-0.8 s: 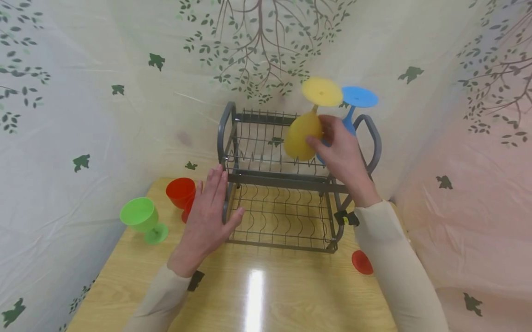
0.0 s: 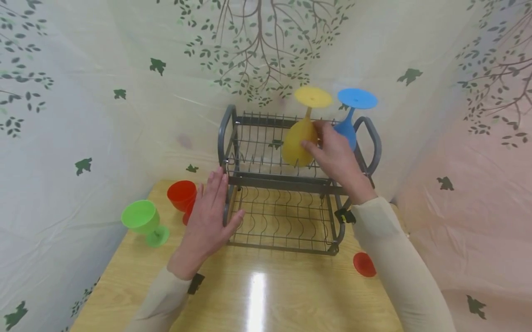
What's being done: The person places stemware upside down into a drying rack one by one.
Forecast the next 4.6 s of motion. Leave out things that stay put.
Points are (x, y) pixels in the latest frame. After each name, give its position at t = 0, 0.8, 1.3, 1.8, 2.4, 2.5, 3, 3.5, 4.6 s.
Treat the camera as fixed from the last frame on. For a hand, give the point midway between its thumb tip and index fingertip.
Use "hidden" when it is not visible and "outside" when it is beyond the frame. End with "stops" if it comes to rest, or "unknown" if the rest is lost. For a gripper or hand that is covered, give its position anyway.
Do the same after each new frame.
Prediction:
left hand: (236, 192) (235, 192) (233, 193) (231, 205) (211, 218) (204, 219) (160, 211) (150, 205) (152, 213)
right hand: (308, 133) (318, 141) (331, 161) (333, 181) (323, 209) (322, 213) (325, 216) (327, 222) (324, 229)

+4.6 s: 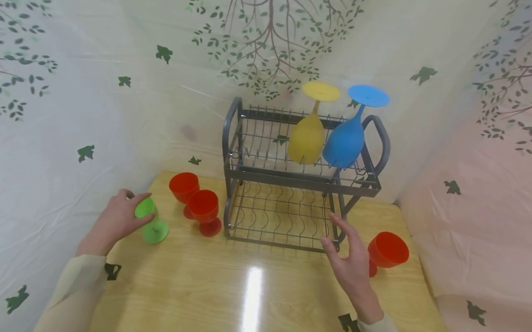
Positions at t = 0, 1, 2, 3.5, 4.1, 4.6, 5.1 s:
green plastic wine glass: (149, 217) (169, 233) (217, 240) (266, 239) (287, 241) (296, 241) (300, 242)
left hand: (153, 205) (155, 214) (193, 222) (234, 225) (253, 227) (263, 227) (266, 228)
right hand: (328, 228) (324, 231) (319, 234) (320, 244) (313, 246) (310, 244) (307, 244)

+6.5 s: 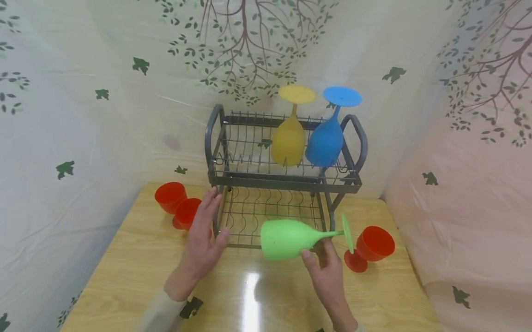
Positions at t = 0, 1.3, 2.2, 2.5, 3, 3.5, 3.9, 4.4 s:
green plastic wine glass: (298, 238) (308, 217) (306, 187) (302, 172) (286, 144) (265, 125) (253, 121) (248, 125)
left hand: (226, 212) (219, 191) stops
right hand: (307, 240) (318, 222) (319, 191) (313, 173) (293, 145) (272, 123) (257, 117) (252, 120)

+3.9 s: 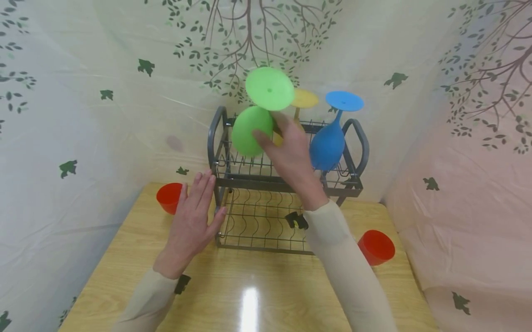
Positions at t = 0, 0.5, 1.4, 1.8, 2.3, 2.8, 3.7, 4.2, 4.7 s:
green plastic wine glass: (256, 123) (251, 126) (250, 134) stops
right hand: (259, 119) (255, 122) (255, 127) (255, 127) (259, 123) (276, 130) (316, 161) (333, 180) (338, 195)

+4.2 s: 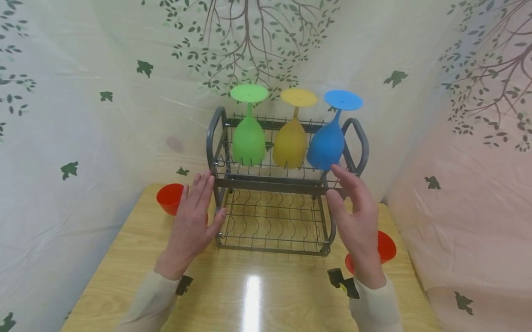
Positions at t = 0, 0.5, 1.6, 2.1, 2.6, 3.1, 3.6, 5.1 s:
red plastic wine glass: hidden hidden (196, 220) (196, 220) (196, 220) (197, 218) (197, 225) (206, 248)
left hand: (219, 192) (219, 194) (203, 210) (201, 212) (203, 212) (203, 211) (203, 218) (193, 234)
right hand: (331, 180) (337, 195) (326, 221) (315, 230) (308, 234) (306, 235) (303, 235) (306, 240)

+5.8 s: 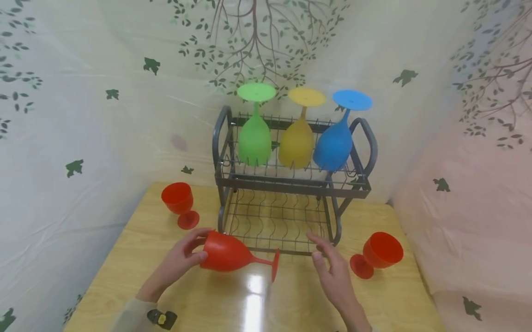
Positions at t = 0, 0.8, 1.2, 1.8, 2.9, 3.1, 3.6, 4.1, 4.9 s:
red plastic wine glass: (234, 255) (255, 253) (262, 250) (268, 246) (284, 242) (287, 242) (309, 236) (314, 231) (318, 223)
left hand: (213, 241) (231, 247) (237, 246) (244, 244) (260, 242) (260, 242) (247, 240) (235, 234) (234, 232)
right hand: (312, 243) (318, 243) (317, 243) (303, 248) (291, 244) (294, 245) (314, 240) (319, 233) (320, 226)

